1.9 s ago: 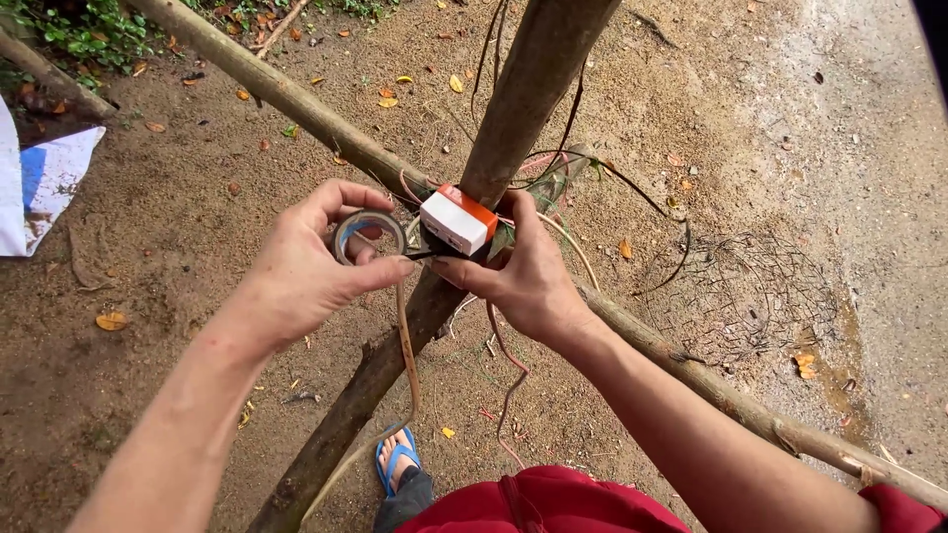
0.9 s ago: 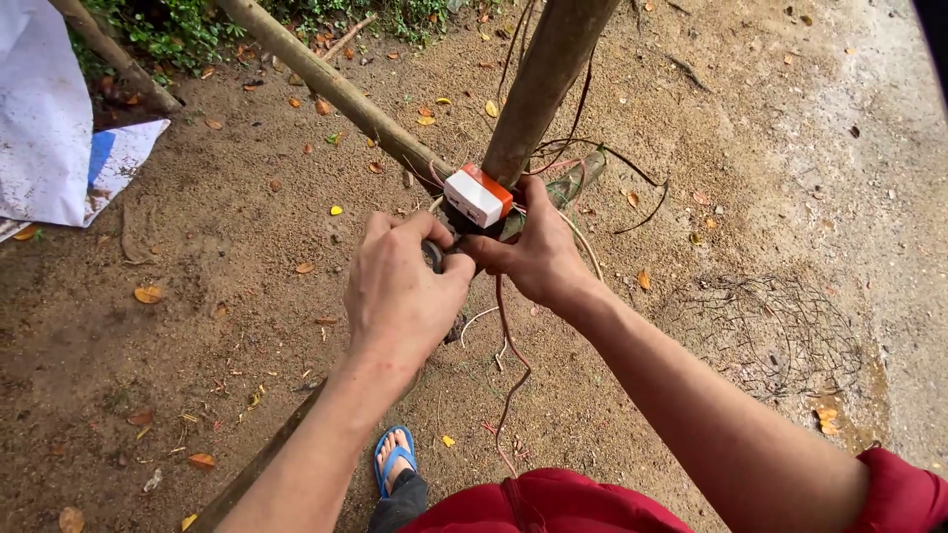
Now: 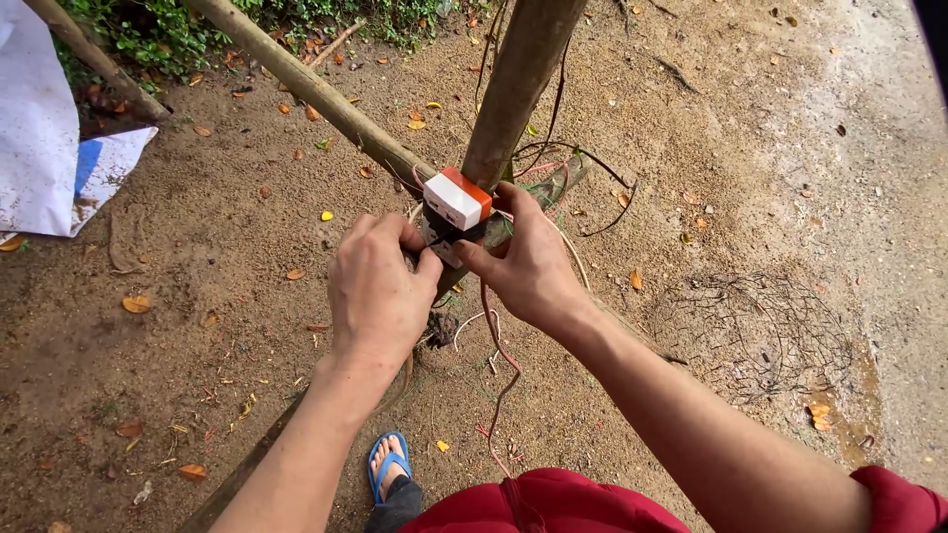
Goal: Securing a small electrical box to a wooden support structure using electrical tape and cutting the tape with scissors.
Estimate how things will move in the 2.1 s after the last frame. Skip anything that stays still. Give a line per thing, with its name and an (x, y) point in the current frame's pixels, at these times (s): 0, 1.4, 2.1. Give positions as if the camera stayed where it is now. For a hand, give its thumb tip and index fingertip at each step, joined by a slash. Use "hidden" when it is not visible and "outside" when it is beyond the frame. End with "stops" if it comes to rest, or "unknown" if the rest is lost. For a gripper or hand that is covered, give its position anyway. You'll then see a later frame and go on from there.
roll of black electrical tape: (410, 259) (473, 288) (473, 288)
left hand: (426, 256)/(423, 254) (446, 254)/(411, 228) (484, 223)/(435, 150)
right hand: (454, 253)/(499, 186) (490, 279)/(509, 226) (514, 344)/(518, 298)

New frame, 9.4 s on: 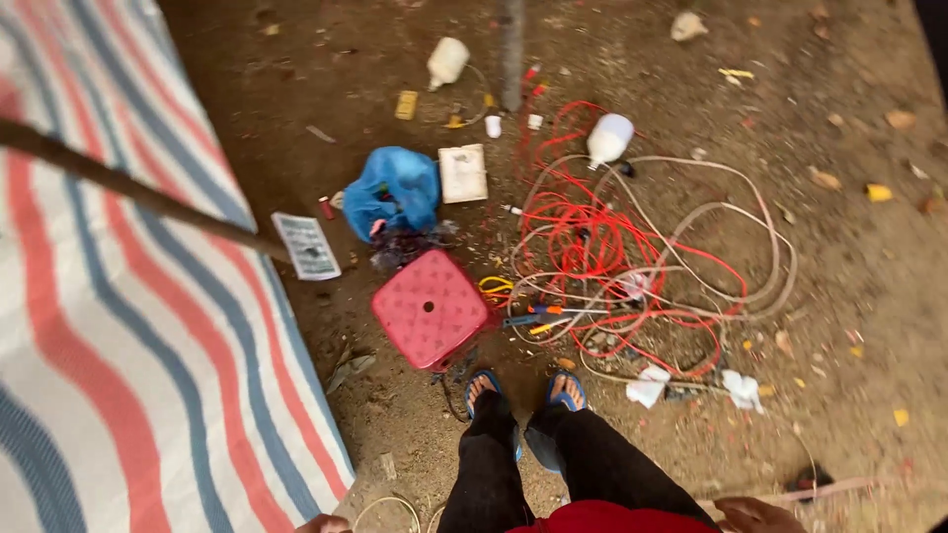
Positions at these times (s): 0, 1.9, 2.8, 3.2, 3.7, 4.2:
scissors with yellow and red handles: (495, 293) hidden (729, 337) (881, 378) outside outside
right hand: (728, 503)/(716, 505) (650, 440)/(642, 441) (841, 390)/(810, 386) outside outside outside

